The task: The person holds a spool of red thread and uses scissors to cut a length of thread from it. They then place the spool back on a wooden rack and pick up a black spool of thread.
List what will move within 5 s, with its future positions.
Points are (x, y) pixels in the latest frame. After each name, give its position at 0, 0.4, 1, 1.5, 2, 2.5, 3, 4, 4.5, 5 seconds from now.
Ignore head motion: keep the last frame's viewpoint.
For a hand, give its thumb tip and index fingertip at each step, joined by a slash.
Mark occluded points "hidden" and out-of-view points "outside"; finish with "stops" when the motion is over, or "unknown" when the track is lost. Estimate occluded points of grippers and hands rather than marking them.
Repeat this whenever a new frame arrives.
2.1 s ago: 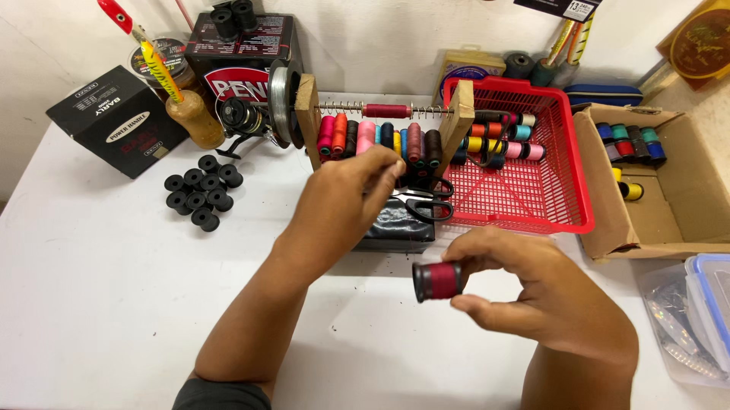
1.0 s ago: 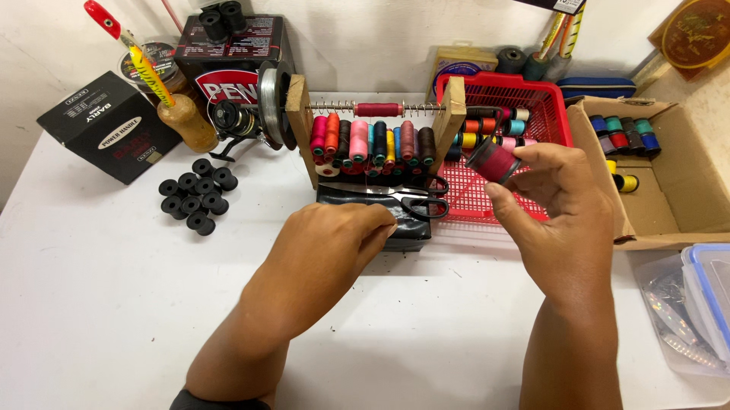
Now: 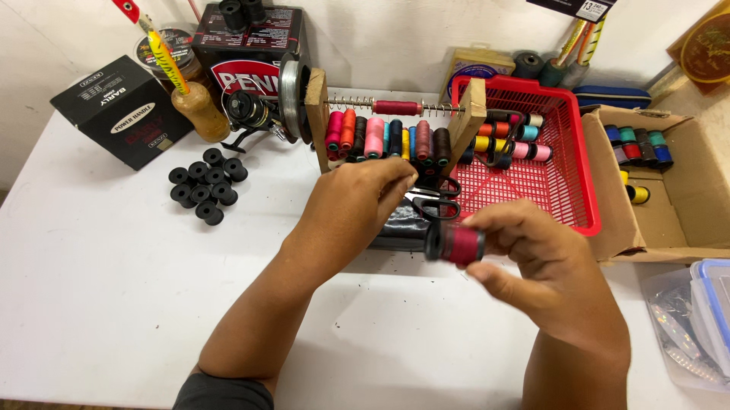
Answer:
black spool of dark red thread: (456, 244) (443, 257) (505, 173) (507, 186) (462, 232) (432, 252) (483, 184) (488, 209) (452, 271) (463, 233)
left hand: (410, 179)/(411, 180) (382, 158)/(388, 158) (400, 224)/(394, 228) (408, 217)/(395, 229) (411, 196)/(409, 198) (394, 168)/(393, 173) (396, 225)/(398, 225) (414, 207)/(406, 213) (407, 183)/(403, 187) (388, 186)/(392, 180)
right hand: (470, 272)/(469, 226) (457, 282)/(453, 248) (503, 202)/(526, 171) (505, 214)/(536, 183) (473, 265)/(483, 219) (443, 277)/(444, 246) (486, 213)/(504, 182) (491, 238)/(514, 200) (469, 301)/(469, 250) (465, 260)/(470, 230)

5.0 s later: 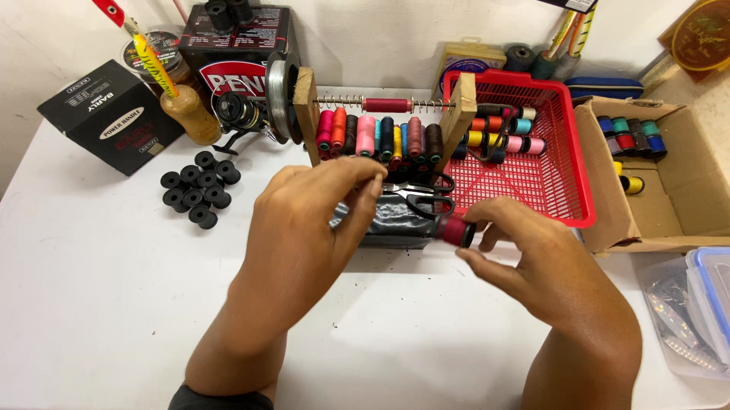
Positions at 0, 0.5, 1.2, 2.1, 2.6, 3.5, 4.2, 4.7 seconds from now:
black spool of dark red thread: (455, 230) (492, 180) (486, 155) (419, 266) (455, 192) (485, 168) (461, 206) (426, 269)
left hand: (376, 185)/(380, 179) (387, 236)/(393, 233) (388, 204)/(387, 210) (375, 160)/(377, 163) (387, 213)/(388, 206) (400, 215)/(387, 227) (399, 200)/(397, 206) (376, 162)/(382, 163)
right hand: (458, 258)/(462, 227) (494, 209)/(513, 175) (495, 173)/(507, 148) (436, 291)/(428, 254) (460, 221)/(472, 182) (486, 196)/(513, 161) (473, 233)/(480, 189) (444, 294)/(437, 262)

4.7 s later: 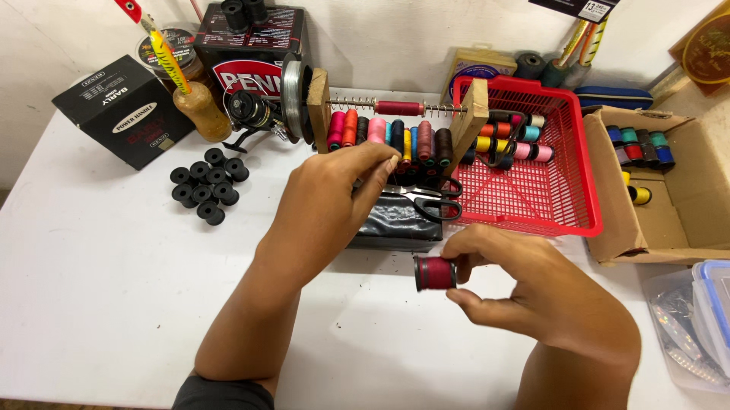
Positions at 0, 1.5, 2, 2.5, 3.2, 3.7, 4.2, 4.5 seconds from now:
black spool of dark red thread: (436, 272) (490, 194) (453, 256) (459, 208) (500, 173) (496, 194) (451, 276) (446, 251)
left hand: (390, 165)/(395, 165) (405, 208)/(396, 220) (411, 183)/(412, 184) (389, 204)/(393, 194) (404, 238)/(389, 247) (406, 214)/(396, 222) (407, 191)/(398, 195) (387, 170)/(391, 164)
right hand: (452, 298)/(447, 266) (504, 216)/(514, 186) (472, 280)/(465, 242) (460, 236)/(469, 205) (500, 200)/(524, 167) (507, 218)/(519, 188) (472, 303)/(464, 258) (457, 278)/(456, 245)

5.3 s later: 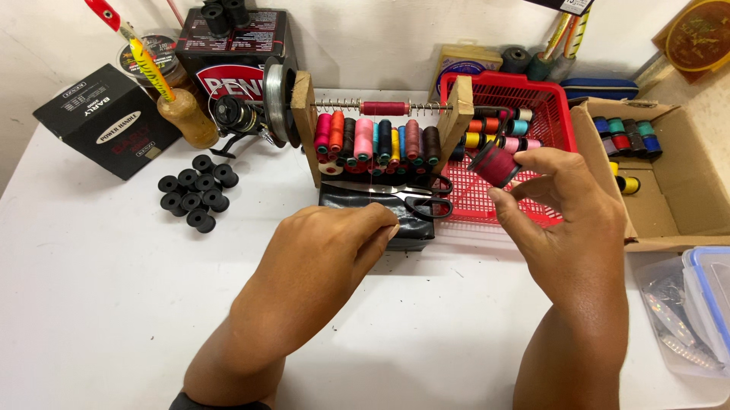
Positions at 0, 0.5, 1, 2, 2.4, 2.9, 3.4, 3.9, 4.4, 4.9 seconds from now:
black spool of dark red thread: (496, 165) (505, 161) (507, 152) (485, 188) (453, 234) (437, 232) (495, 171) (500, 180) (457, 241) (439, 222)
left hand: (388, 231)/(376, 238) (392, 230)/(379, 245) (387, 241)/(379, 249) (398, 216)/(391, 222) (395, 198)/(386, 203) (370, 189)/(377, 182) (386, 238)/(383, 243) (392, 216)/(382, 227) (393, 198)/(382, 204) (386, 198)/(389, 194)
right hand: (497, 192)/(519, 162) (505, 191)/(533, 154) (514, 180)/(530, 149) (502, 210)/(505, 178) (476, 255)/(467, 216) (446, 260)/(446, 229) (497, 198)/(515, 167) (510, 203)/(527, 176) (477, 265)/(471, 223) (446, 253)/(447, 220)

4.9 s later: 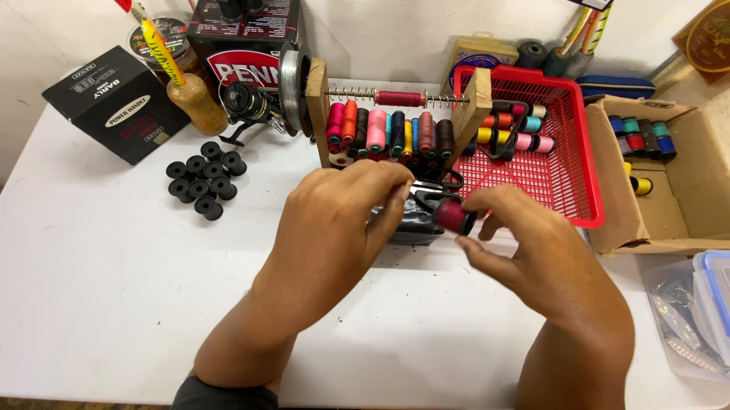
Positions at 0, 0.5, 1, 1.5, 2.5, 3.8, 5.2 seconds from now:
black spool of dark red thread: (454, 216) (492, 177) (507, 169) (492, 206) (498, 180) (479, 188) (471, 181)
left hand: (405, 189)/(408, 185) (415, 213)/(407, 221) (418, 213)/(399, 228) (420, 207)/(406, 220) (415, 212)/(415, 207) (451, 206)/(457, 164) (455, 204)/(459, 177)
right hand: (459, 247)/(462, 215) (497, 204)/(512, 173) (511, 193)/(534, 166) (512, 231)/(515, 189) (501, 208)/(517, 173) (511, 199)/(490, 182) (470, 207)/(482, 164)

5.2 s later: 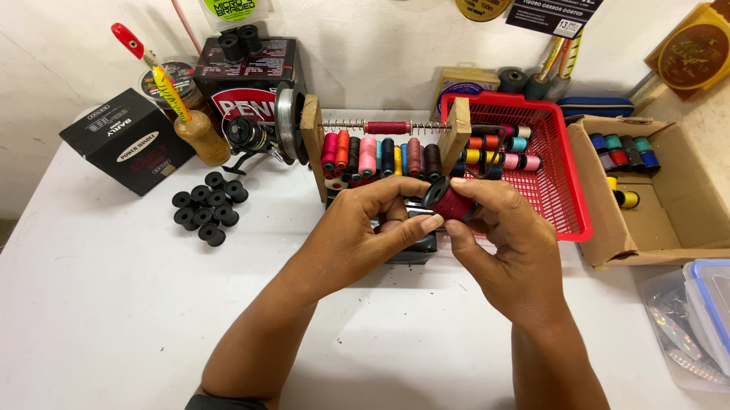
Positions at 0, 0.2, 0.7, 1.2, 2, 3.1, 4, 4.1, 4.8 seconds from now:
black spool of dark red thread: (449, 202) (448, 202) (448, 205) (450, 200) (448, 200) (453, 199) (457, 199) (460, 198) (466, 195)
right hand: (451, 225)/(459, 186) (451, 228)/(460, 182) (457, 224)/(450, 187) (455, 223)/(454, 186) (451, 217)/(451, 184) (463, 215)/(454, 183) (457, 217)/(458, 183) (462, 216)/(462, 179) (468, 216)/(468, 173)

